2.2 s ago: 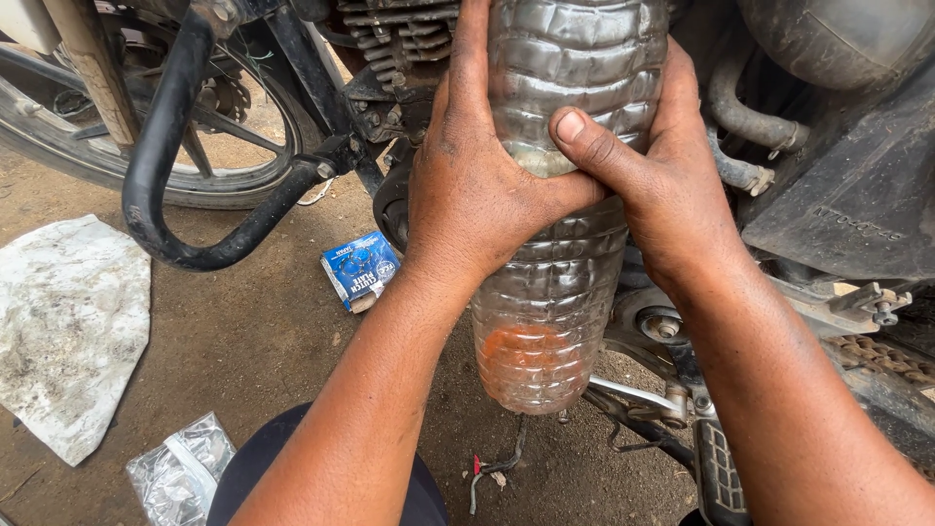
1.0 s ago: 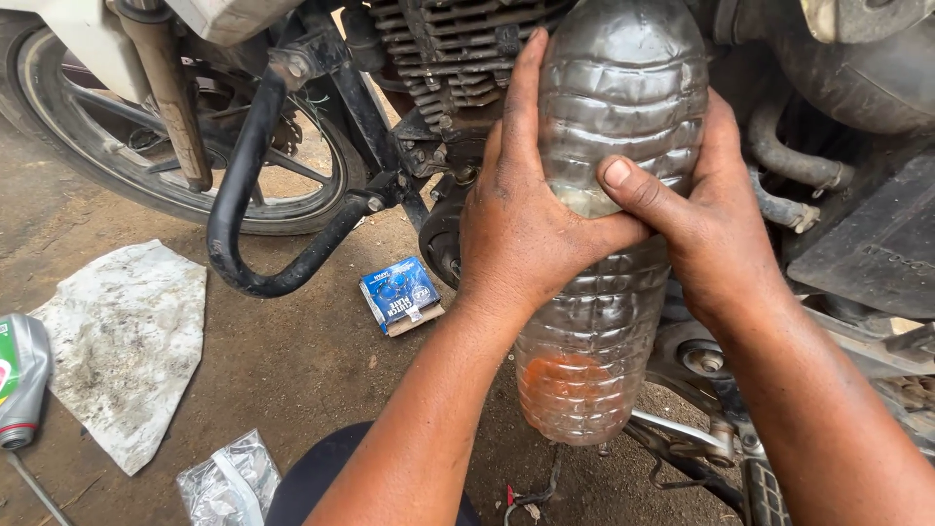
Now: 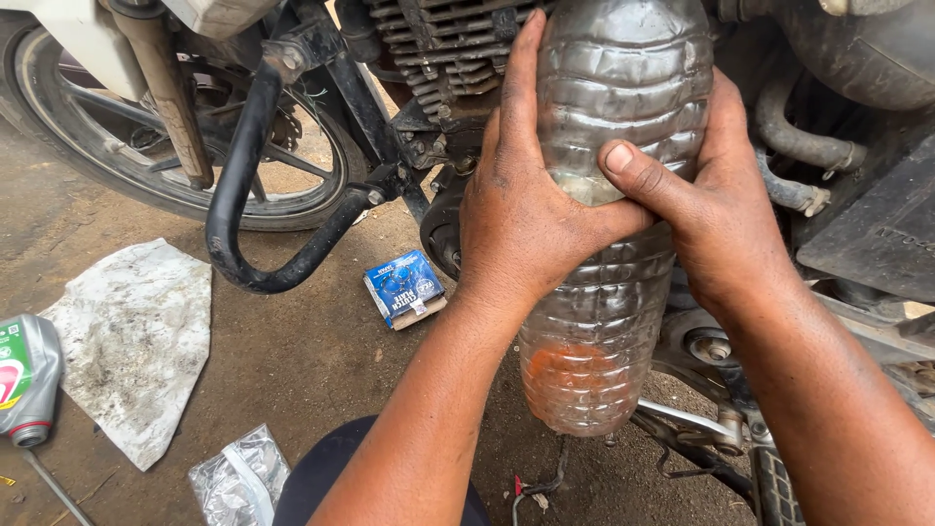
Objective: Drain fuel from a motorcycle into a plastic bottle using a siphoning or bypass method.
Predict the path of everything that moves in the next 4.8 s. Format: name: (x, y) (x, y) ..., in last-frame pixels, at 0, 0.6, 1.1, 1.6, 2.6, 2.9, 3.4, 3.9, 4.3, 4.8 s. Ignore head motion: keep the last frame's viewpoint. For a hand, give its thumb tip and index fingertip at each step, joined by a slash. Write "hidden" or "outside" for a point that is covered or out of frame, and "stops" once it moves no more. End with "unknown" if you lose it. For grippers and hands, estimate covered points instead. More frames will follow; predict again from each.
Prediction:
clear ribbed plastic bottle with green handle: (609, 206) (610, 202) (604, 197) (636, 202) (617, 212) (623, 215) (621, 210) (615, 207) (611, 200) (613, 196)
left hand: (653, 205)/(527, 21) (653, 206)/(533, 15) (641, 191)/(551, 38) (655, 198)/(601, 85) (658, 212)/(538, 23) (664, 219)/(543, 23) (662, 206)/(532, 18) (655, 208)/(531, 12) stops
right hand: (615, 160)/(674, 59) (618, 157)/(685, 53) (619, 146)/(687, 39) (662, 152)/(693, 66) (619, 155)/(662, 67) (626, 161)/(665, 71) (620, 160)/(656, 74) (616, 159)/(667, 63) (614, 150)/(670, 56) (616, 148)/(673, 53)

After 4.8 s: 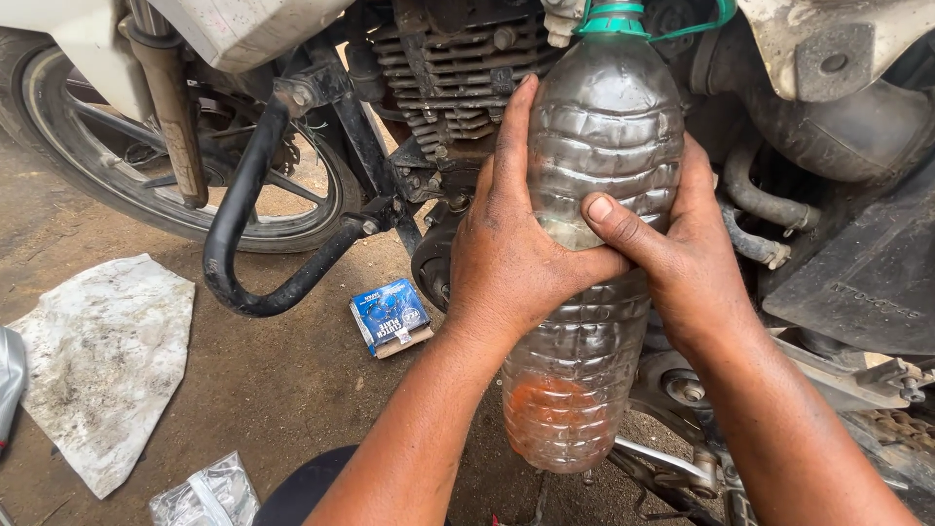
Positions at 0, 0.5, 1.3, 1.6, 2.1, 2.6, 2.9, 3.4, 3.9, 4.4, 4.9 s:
left hand: (632, 251)/(519, 79) (631, 255)/(526, 89) (629, 252)/(521, 93) (628, 253)/(521, 92) (630, 254)/(528, 93) (634, 253)/(527, 92) (632, 253)/(527, 94) (632, 252)/(526, 93) (635, 251)/(529, 94) stops

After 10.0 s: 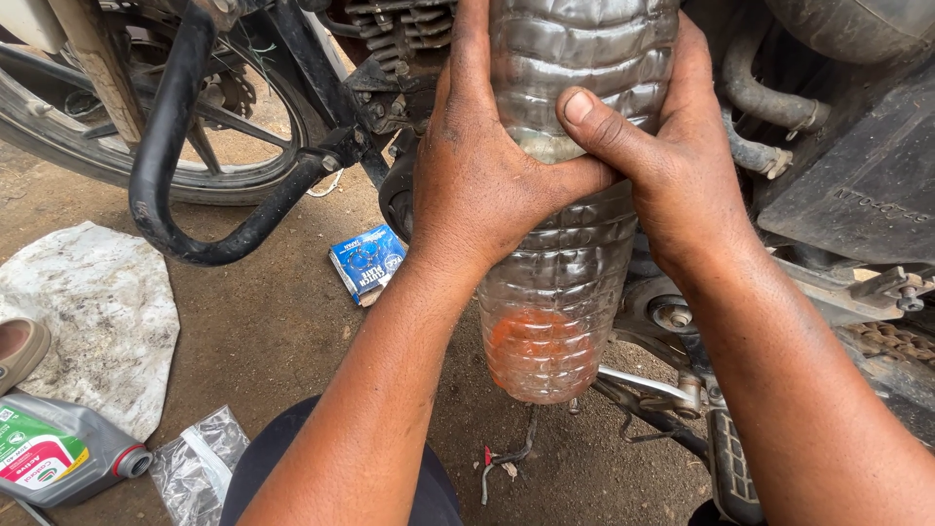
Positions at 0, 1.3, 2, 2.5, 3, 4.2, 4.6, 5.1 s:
clear ribbed plastic bottle with green handle: (567, 162) (565, 160) (564, 160) (559, 157) (556, 163) (562, 194) (540, 195) (542, 190)
left hand: (621, 168)/outside (614, 163)/outside (613, 165)/outside (611, 160)/(430, 5) (621, 182)/(466, 31) (466, 155)/(464, 88) (420, 183)/(530, 196) (487, 190)/(538, 190)
right hand: (572, 113)/outside (573, 109)/outside (572, 106)/outside (561, 102)/outside (564, 99)/outside (523, 269)/(631, 92) (504, 269)/(622, 94) (504, 249)/(604, 103)

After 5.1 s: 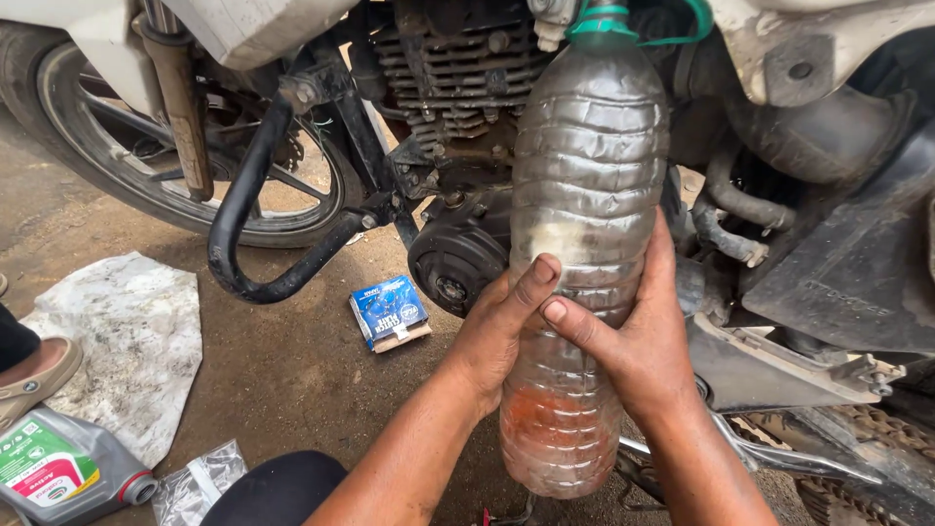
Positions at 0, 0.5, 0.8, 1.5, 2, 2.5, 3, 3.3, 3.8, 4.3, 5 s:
left hand: (541, 261)/(574, 260) (557, 261)/(569, 259) (556, 257)/(574, 247) (560, 255)/(578, 251) (559, 256)/(580, 254) (559, 255)/(578, 254) (563, 261)/(580, 256) (577, 270)/(582, 253) stops
right hand: (549, 309)/(636, 198) (560, 302)/(632, 200) (564, 307)/(633, 196) (565, 301)/(629, 199) (566, 301)/(627, 200) (565, 300)/(626, 201) (565, 302)/(635, 200) (588, 297)/(648, 209) (646, 299)/(646, 261) (647, 300)/(653, 272) (535, 432)/(552, 374)

